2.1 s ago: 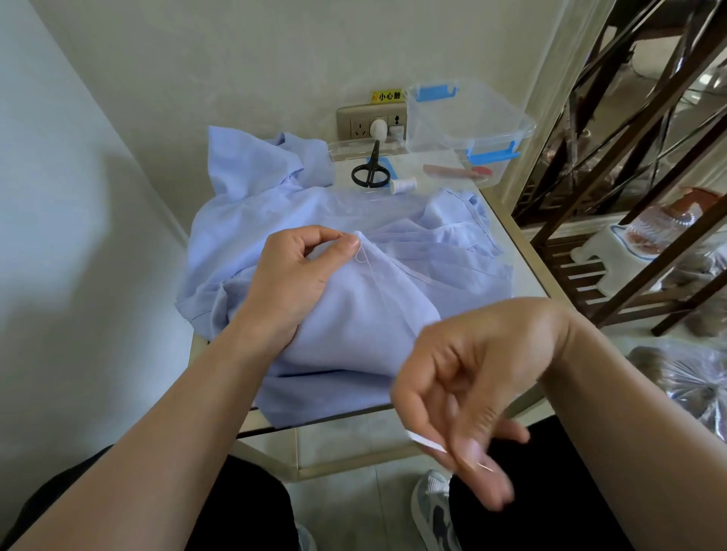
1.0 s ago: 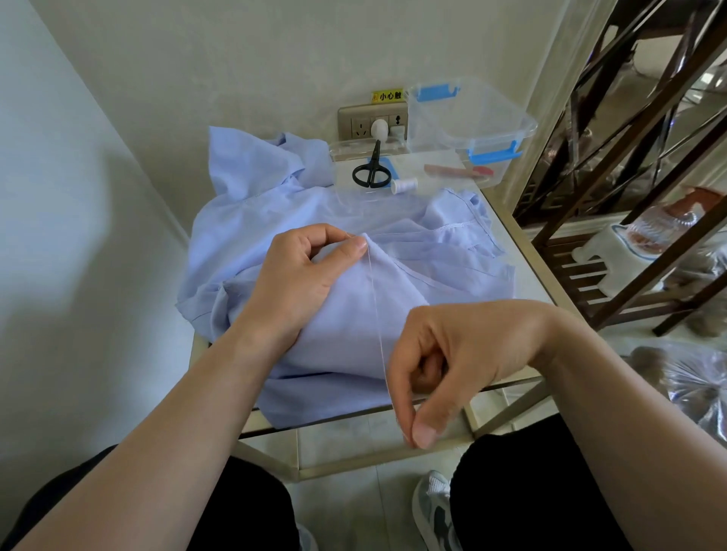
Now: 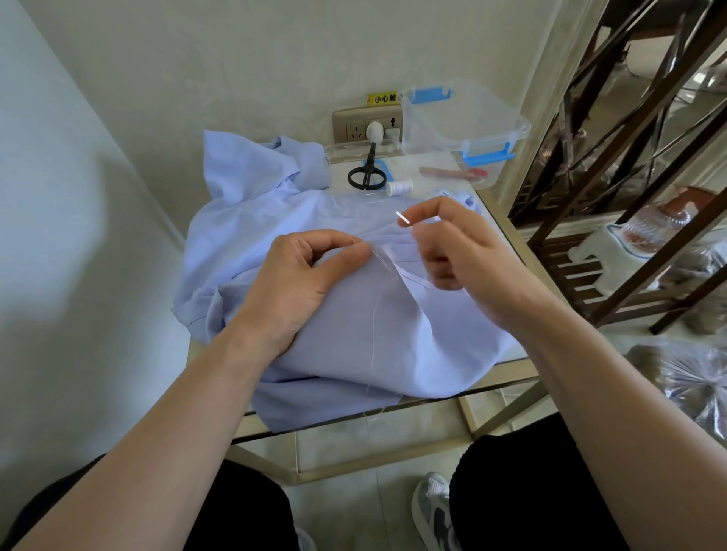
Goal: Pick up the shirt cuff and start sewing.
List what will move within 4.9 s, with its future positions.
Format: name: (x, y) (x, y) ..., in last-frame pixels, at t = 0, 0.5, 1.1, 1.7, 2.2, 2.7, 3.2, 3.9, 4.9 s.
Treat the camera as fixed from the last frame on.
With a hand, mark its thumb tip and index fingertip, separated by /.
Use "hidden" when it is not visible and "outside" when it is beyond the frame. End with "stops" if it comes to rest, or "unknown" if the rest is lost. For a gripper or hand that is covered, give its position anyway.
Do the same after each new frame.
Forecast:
light blue shirt: (341, 290) (345, 305) (342, 294) (343, 299) (343, 298) (343, 299) (344, 302) (345, 307) (341, 298)
sewing needle with white thread: (406, 220) (398, 255) (401, 257) (405, 266) (403, 267) (402, 271) (398, 274) (394, 279) (396, 268)
left hand: (366, 247)/(371, 256) (380, 267)/(386, 276) (364, 255)/(331, 294) (371, 264)/(375, 270) (369, 263)/(372, 265) (368, 264)/(371, 268) (370, 268)/(373, 272) (375, 272)/(371, 279) (375, 264)/(381, 269)
right hand: (410, 233)/(401, 232) (396, 256)/(411, 264) (418, 262)/(414, 270) (423, 272)/(429, 276) (421, 274)/(428, 276) (419, 278)/(429, 279) (416, 281)/(429, 285) (409, 284)/(423, 291) (408, 267)/(419, 272)

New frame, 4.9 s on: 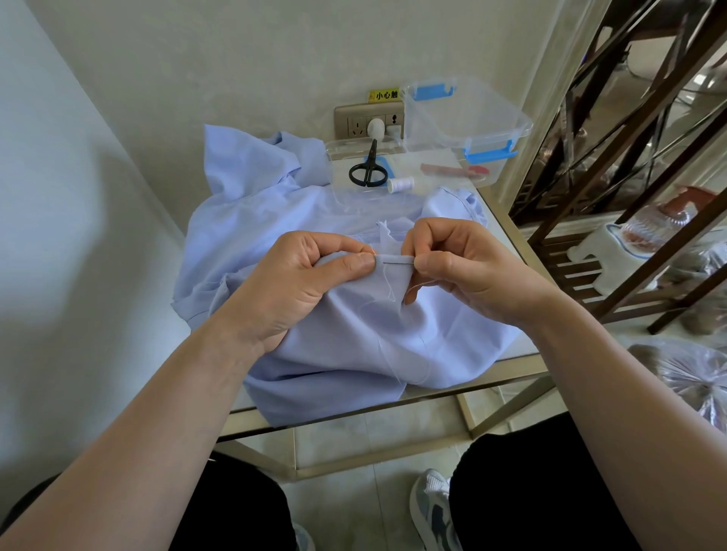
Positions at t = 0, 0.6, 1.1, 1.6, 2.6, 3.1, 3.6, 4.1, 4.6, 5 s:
sewing needle with white thread: (398, 264) (391, 260) (383, 245) (358, 242) (373, 232) (380, 227) (392, 232) (388, 234) (394, 229) (399, 224)
left hand: (377, 259)/(383, 264) (376, 261)/(391, 270) (368, 248)/(377, 255) (369, 247)/(377, 258) (343, 233)/(350, 250) (345, 227)/(349, 248) (348, 225)/(352, 243) (349, 225)/(357, 243) (342, 221)/(346, 240) (351, 229)/(358, 243)
right hand: (410, 262)/(421, 267) (403, 260)/(406, 270) (399, 245)/(400, 254) (387, 248)/(393, 254) (364, 275)/(377, 278) (396, 251)/(389, 259) (368, 263)/(378, 269) (363, 261)/(374, 263) (392, 377)/(396, 370) (369, 244)/(370, 263)

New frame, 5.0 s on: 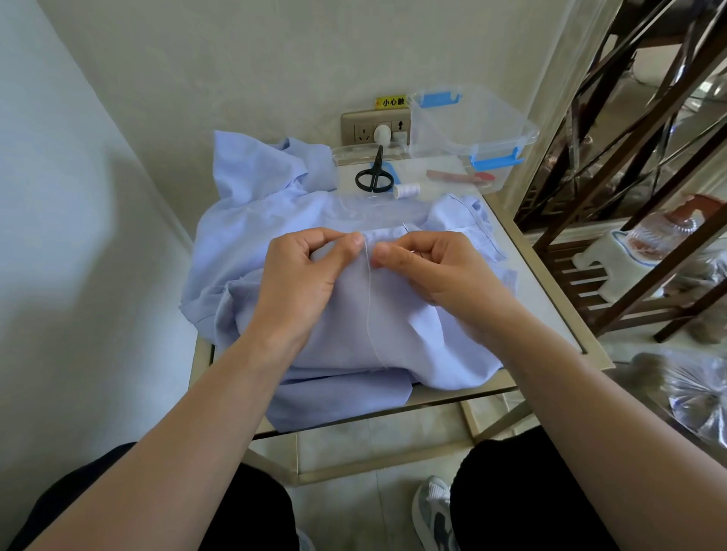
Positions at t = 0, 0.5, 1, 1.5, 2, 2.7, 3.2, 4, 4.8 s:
light blue shirt: (344, 289) (344, 289) (344, 286) (343, 288) (344, 289) (350, 294) (348, 290) (371, 296) (371, 296)
left hand: (359, 235)/(365, 249) (359, 234)/(364, 248) (351, 232)/(357, 247) (354, 234)/(362, 251) (343, 242)/(346, 254) (368, 242)/(373, 255) (326, 235)/(337, 245) (427, 263)/(426, 273) (431, 279)/(443, 237)
right hand: (377, 250)/(377, 269) (373, 298)/(388, 302) (405, 260)/(406, 265) (370, 245)/(387, 246) (395, 258)/(397, 265) (404, 257)/(409, 266) (440, 227)/(441, 268) (435, 248)/(441, 284) (436, 250)/(443, 287)

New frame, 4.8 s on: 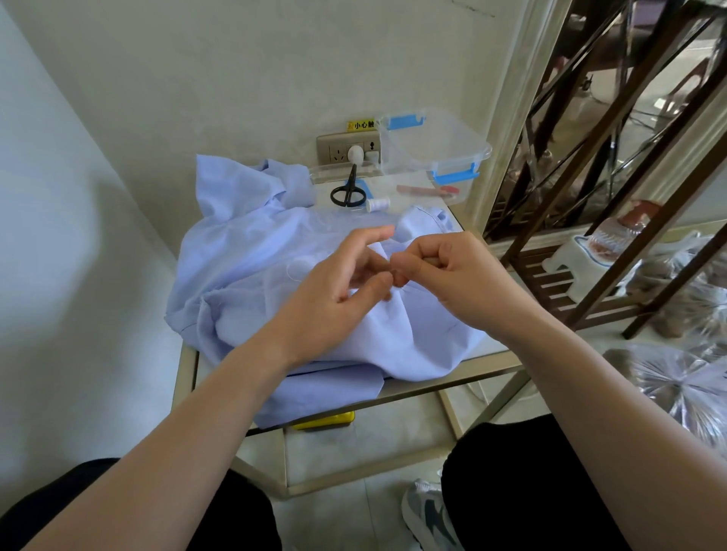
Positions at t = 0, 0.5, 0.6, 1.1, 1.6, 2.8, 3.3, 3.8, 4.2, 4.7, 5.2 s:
light blue shirt: (301, 261) (301, 261) (301, 261) (301, 261) (301, 261) (319, 296) (313, 297) (314, 294) (315, 295) (317, 301) (314, 294)
sewing needle with white thread: hidden hidden hidden hidden hidden (377, 234) (370, 242) (366, 245) (362, 246) (366, 238) (368, 247)
left hand: (390, 277)/(400, 241) (325, 265)/(356, 264) (321, 263)/(350, 262) (333, 225)/(343, 201) (373, 271)/(373, 281) (311, 254)/(324, 258) (319, 255)/(329, 260) (294, 239)/(326, 252) (322, 254)/(332, 263) (335, 269)/(327, 267) (306, 265)/(303, 274)
right hand: (394, 252)/(402, 284) (400, 257)/(408, 289) (401, 256)/(411, 291) (398, 256)/(410, 290) (387, 268)/(397, 292) (398, 228)/(377, 235) (351, 252)/(359, 253) (421, 378)/(416, 372) (342, 260)/(361, 267) (361, 253)/(366, 262) (365, 258)/(373, 268)

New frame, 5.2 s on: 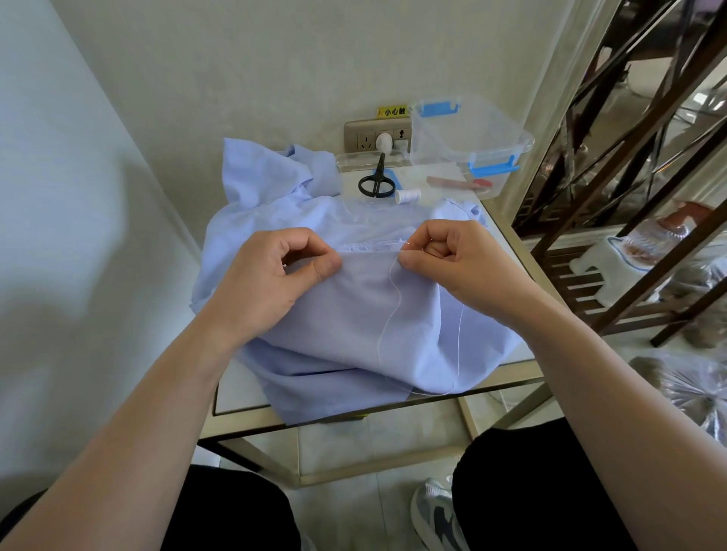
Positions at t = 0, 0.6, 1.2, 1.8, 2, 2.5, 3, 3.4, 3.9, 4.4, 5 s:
light blue shirt: (350, 291) (359, 296) (356, 291) (355, 294) (356, 294) (359, 301) (357, 305) (358, 298) stops
sewing needle with white thread: (406, 242) (407, 241) (403, 254) (400, 260) (400, 261) (398, 271) (394, 273) (394, 267) (395, 269) (389, 273) (366, 265)
left hand: (340, 259)/(337, 268) (380, 254)/(383, 262) (377, 252)/(384, 259) (379, 252)/(388, 259) (379, 252)/(388, 259) (380, 260)/(389, 267) (378, 266)/(368, 274) (370, 262)/(378, 268) (376, 270)/(385, 274) stops
right hand: (402, 253)/(410, 265) (399, 255)/(409, 264) (411, 258)/(415, 263) (415, 262)/(392, 261) (415, 263)/(393, 262) (418, 275)/(386, 240) (413, 282)/(398, 281) (411, 269)/(397, 273) (410, 269)/(398, 275) (406, 274)/(406, 284) (392, 264)/(388, 264)

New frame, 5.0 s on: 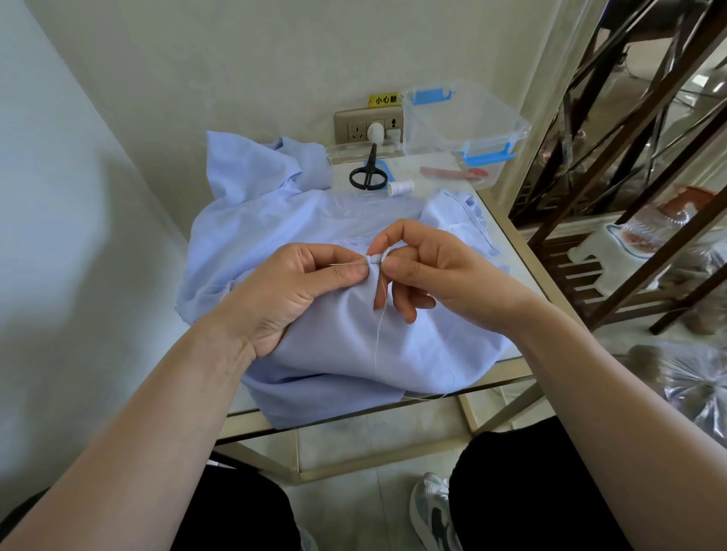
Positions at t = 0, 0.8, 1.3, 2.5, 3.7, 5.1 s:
sewing needle with white thread: (354, 262) (354, 258) (385, 332) (382, 240) (383, 260) (381, 271)
left hand: (368, 268)/(377, 276) (367, 256)/(370, 275) (338, 239)/(343, 252) (357, 245)/(361, 257) (353, 264)/(355, 269) (355, 265)/(361, 268)
right hand: (382, 261)/(377, 261) (361, 249)/(358, 253) (393, 339)/(390, 344) (365, 260)/(375, 269) (400, 264)/(404, 271) (400, 274)/(403, 279)

